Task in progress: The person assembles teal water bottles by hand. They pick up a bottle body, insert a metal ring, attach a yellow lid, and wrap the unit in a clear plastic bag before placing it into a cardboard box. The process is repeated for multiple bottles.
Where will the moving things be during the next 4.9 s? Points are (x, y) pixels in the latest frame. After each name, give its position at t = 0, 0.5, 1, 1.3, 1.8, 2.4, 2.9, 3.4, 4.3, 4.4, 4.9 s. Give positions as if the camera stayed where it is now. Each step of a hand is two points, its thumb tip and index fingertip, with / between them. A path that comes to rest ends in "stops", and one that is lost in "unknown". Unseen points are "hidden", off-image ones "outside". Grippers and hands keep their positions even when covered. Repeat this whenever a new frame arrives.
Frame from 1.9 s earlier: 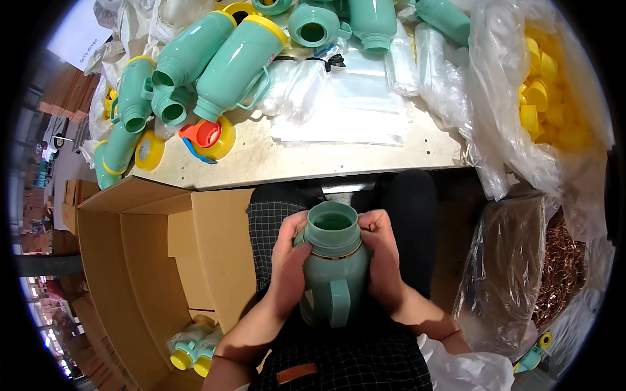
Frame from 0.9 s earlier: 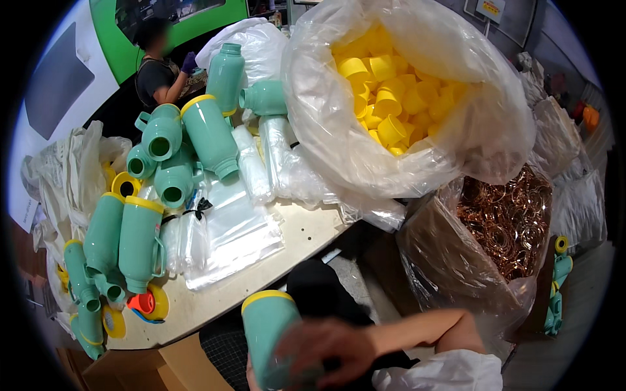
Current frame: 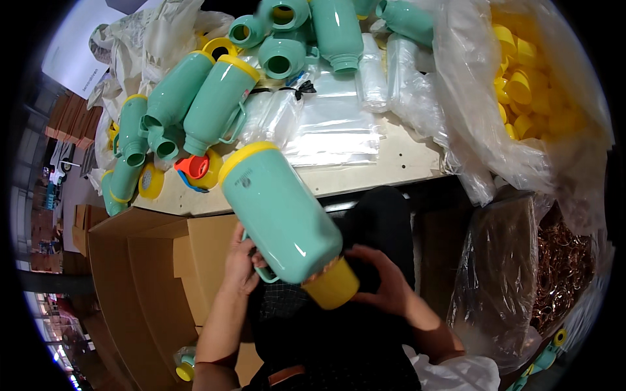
teal bottle body: (280, 215) (364, 266) (352, 268) (352, 268) (350, 255) (210, 317) (237, 315) hidden hidden hidden (205, 310)
teal bottle body: (219, 103) (219, 103) (219, 103) (219, 103) (219, 103) (219, 103) (218, 106) (258, 245) (318, 267) (319, 270) (311, 280)
copper metal ring: hidden hidden hidden hidden hidden hidden hidden hidden (478, 201) (443, 189) (301, 240)
yellow lid: (332, 284) hidden hidden hidden hidden (208, 351) (236, 325) hidden hidden hidden (203, 317)
clear plastic bag: hidden hidden (321, 125) (347, 151) (361, 223) (206, 312) (234, 308) hidden hidden hidden (202, 304)
left hand: (258, 243)/(256, 218) (337, 255)/(336, 249) (320, 139)/(326, 149) (337, 178)/(343, 186) (317, 277)/(299, 243) (188, 332)/(184, 328) (224, 325)/(224, 323) (169, 243)/(175, 200) (296, 219)/(311, 199) (294, 221)/(310, 199) (291, 255)/(285, 218)
right hand: (357, 292)/(360, 246) (375, 262)/(364, 215) (356, 185)/(358, 182) (358, 198)/(359, 189) (392, 269)/(402, 247) (245, 350)/(220, 324) (232, 66)/(243, 43) (326, 235)/(329, 225) (502, 219)/(498, 211) (478, 212)/(473, 205) (324, 260)/(324, 256)

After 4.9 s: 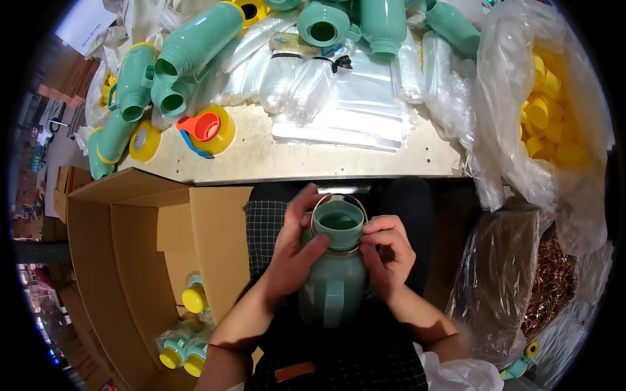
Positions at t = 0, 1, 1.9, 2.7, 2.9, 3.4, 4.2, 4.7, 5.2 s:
teal bottle body: (198, 291) (198, 291) (198, 291) (198, 291) (198, 291) (198, 291) (198, 291) (198, 291) (211, 293)
teal bottle body: (335, 266) (331, 275) (319, 220) (310, 176) (304, 182) (389, 249) (384, 250) (372, 245) (162, 275)
copper metal ring: (338, 221) (333, 266) (333, 262) (347, 220) (341, 245) hidden hidden hidden hidden
yellow lid: (195, 300) (195, 300) (195, 300) (195, 300) (195, 300) (195, 300) (195, 300) (195, 300) (211, 302)
yellow lid: hidden hidden hidden (442, 218) (358, 263) hidden hidden hidden (190, 338)
clear plastic bag: hidden hidden hidden hidden hidden hidden (390, 120) (392, 206) (156, 268)
left hand: (326, 237)/(321, 194) (304, 255)/(324, 224) (333, 249)/(337, 233) (297, 217)/(289, 190) (285, 229)/(276, 194) (394, 248)/(395, 234) (380, 154)/(377, 166) (336, 254)/(330, 223) (149, 308)/(149, 292)
right hand: (358, 246)/(363, 241) (357, 242)/(350, 219) (452, 250)/(454, 203) (473, 207)/(459, 167) (373, 279)/(387, 226) (409, 247)/(400, 199) (390, 182)/(391, 168) (403, 259)/(405, 251) (258, 363)/(222, 329)

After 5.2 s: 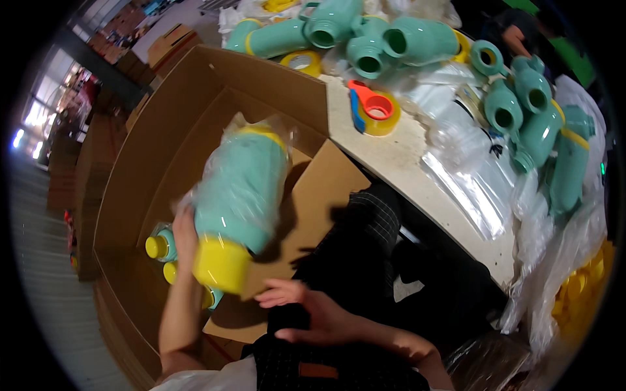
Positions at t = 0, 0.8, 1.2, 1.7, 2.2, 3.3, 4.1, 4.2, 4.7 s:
teal bottle body: (250, 234) (252, 244) (243, 264) (244, 268) hidden hidden (254, 265) stops
teal bottle body: (242, 191) (282, 197) (275, 201) (259, 231) hidden hidden (260, 228) stops
teal bottle body: (503, 107) (503, 107) (503, 107) (503, 107) (503, 107) (372, 263) (391, 290) (391, 290) (403, 288)
copper metal ring: hidden hidden hidden hidden hidden hidden (450, 259) (447, 258) (432, 265)
yellow lid: (245, 242) (244, 251) (241, 275) (240, 283) hidden hidden (243, 271) stops
yellow lid: (222, 265) (282, 200) (285, 200) (258, 244) hidden hidden (247, 231) stops
clear plastic bag: hidden (247, 237) (238, 255) (239, 259) hidden hidden hidden hidden hidden
clear plastic bag: (242, 181) (277, 191) (273, 195) (256, 222) hidden hidden (265, 222) stops
left hand: (196, 207)/(206, 193) (223, 266)/(230, 241) (216, 267)/(225, 251) (217, 268)/(228, 249) (209, 216)/(208, 189) (451, 266)/(455, 232) (443, 255)/(448, 232) (442, 250)/(444, 220) (414, 266)/(429, 236)
right hand: (284, 333)/(275, 282) (354, 271)/(354, 261) (271, 210)/(265, 178) (249, 246)/(245, 229) (471, 134)/(498, 125) (516, 365)/(516, 367) (436, 287)/(448, 286) (431, 288)/(445, 285) (431, 289)/(441, 288)

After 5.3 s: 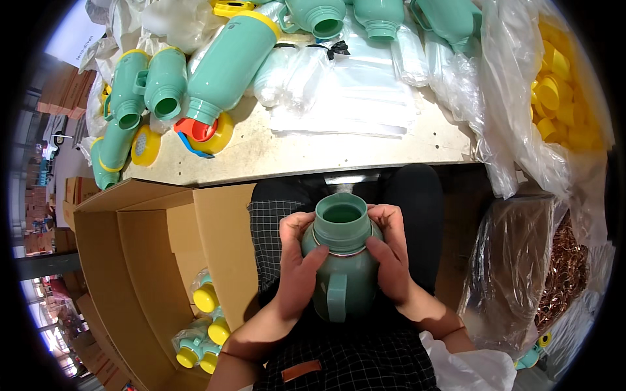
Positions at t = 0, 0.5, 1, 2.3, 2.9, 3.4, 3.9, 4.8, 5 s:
teal bottle body: (342, 256) (341, 270) (404, 237) (301, 173) (388, 252) (386, 247) (386, 247) (153, 279) (191, 263)
copper metal ring: (342, 241) (341, 266) (445, 251) (346, 241) hidden hidden hidden hidden hidden
yellow lid: hidden hidden hidden (384, 276) hidden hidden hidden (155, 339) (176, 273)
clear plastic bag: hidden hidden hidden hidden hidden (388, 89) (411, 130) (132, 281) (186, 258)
left hand: (326, 249)/(312, 218) (311, 240)/(321, 222) (306, 244)/(303, 224) (284, 233)/(277, 192) (383, 154)/(381, 149) (361, 105)/(366, 116) (365, 147)/(368, 159) (157, 307)/(160, 291) (183, 257)/(195, 255)
right hand: (368, 240)/(369, 216) (357, 228)/(352, 215) (413, 285)/(464, 227) (383, 271)/(393, 215) (422, 255)/(410, 200) (393, 145)/(399, 146) (427, 161)/(434, 155) (236, 348)/(209, 304) (223, 323)/(200, 288)

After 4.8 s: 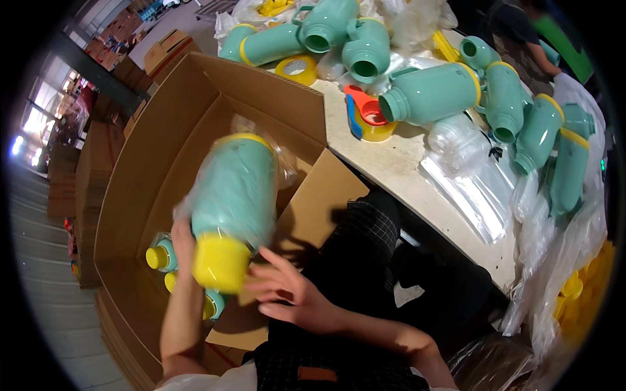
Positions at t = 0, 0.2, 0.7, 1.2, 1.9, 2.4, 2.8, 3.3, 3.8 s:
teal bottle body: (236, 192) (249, 200) (272, 193) stops
teal bottle body: (432, 94) (432, 94) (440, 87) (414, 320) (391, 297) (408, 301) (412, 303) (410, 305) (417, 310)
copper metal ring: hidden hidden hidden hidden outside outside (523, 338) (424, 289) (427, 300)
yellow lid: (221, 262) (236, 198) (266, 194) stops
clear plastic bag: (238, 181) (254, 193) (273, 185) stops
left hand: (191, 211)/(203, 199) (234, 186)/(244, 193) (242, 184)/(232, 178) (452, 246)/(454, 227) (438, 239)/(435, 232) (442, 255)/(441, 231) (439, 250)/(444, 240) (414, 278)/(431, 255) (419, 289)/(432, 267)
right hand: (266, 313)/(265, 255) (269, 282)/(269, 235) (403, 116)/(403, 88) (461, 300)/(486, 276) outside outside (529, 348)/(532, 342) (444, 292)/(443, 280) (442, 308)/(450, 293)

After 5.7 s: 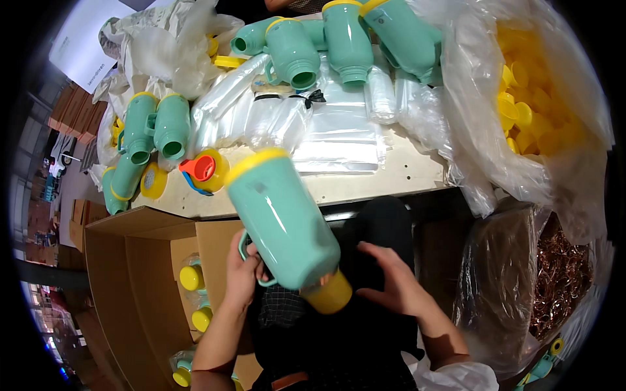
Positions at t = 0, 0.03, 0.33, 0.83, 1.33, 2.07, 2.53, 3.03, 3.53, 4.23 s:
teal bottle body: (194, 273) (194, 273) (194, 273) (194, 273) (194, 273) (194, 273) (194, 273) (210, 256) (222, 245) (233, 278)
teal bottle body: (284, 221) (289, 233) (356, 257) (359, 269) (359, 269) (289, 262) (155, 272) (215, 255) (217, 248) (220, 237)
yellow lid: (191, 278) (191, 278) (191, 278) (191, 278) (191, 278) (191, 278) (191, 278) (210, 258) (225, 244) (239, 275)
yellow lid: (329, 292) (324, 303) hidden hidden hidden (331, 310) (165, 292) (213, 258) (218, 246) (225, 228)
clear plastic bag: (193, 266) (193, 266) (193, 266) (193, 266) (193, 266) (193, 266) (193, 266) (204, 254) (213, 244) (227, 279)
clear plastic bag: hidden hidden hidden (332, 141) (348, 167) (288, 241) (153, 261) (212, 252) (212, 248) (213, 241)
left hand: (263, 260)/(260, 232) (263, 266)/(260, 237) (325, 301)/(331, 275) (314, 141)/(317, 147) (327, 185)/(332, 195) (272, 298)/(267, 283) (146, 291)/(150, 285) (196, 263)/(198, 265) (197, 254)/(205, 263) (236, 357)/(230, 342)
right hand: (357, 285)/(366, 235) (363, 279)/(373, 232) (383, 262)/(371, 218) (373, 223)/(371, 210) (376, 193)/(381, 187) (328, 315)/(332, 274) (182, 321)/(176, 282) (188, 160)/(206, 139) (174, 132)/(186, 136) (204, 99)/(214, 115)

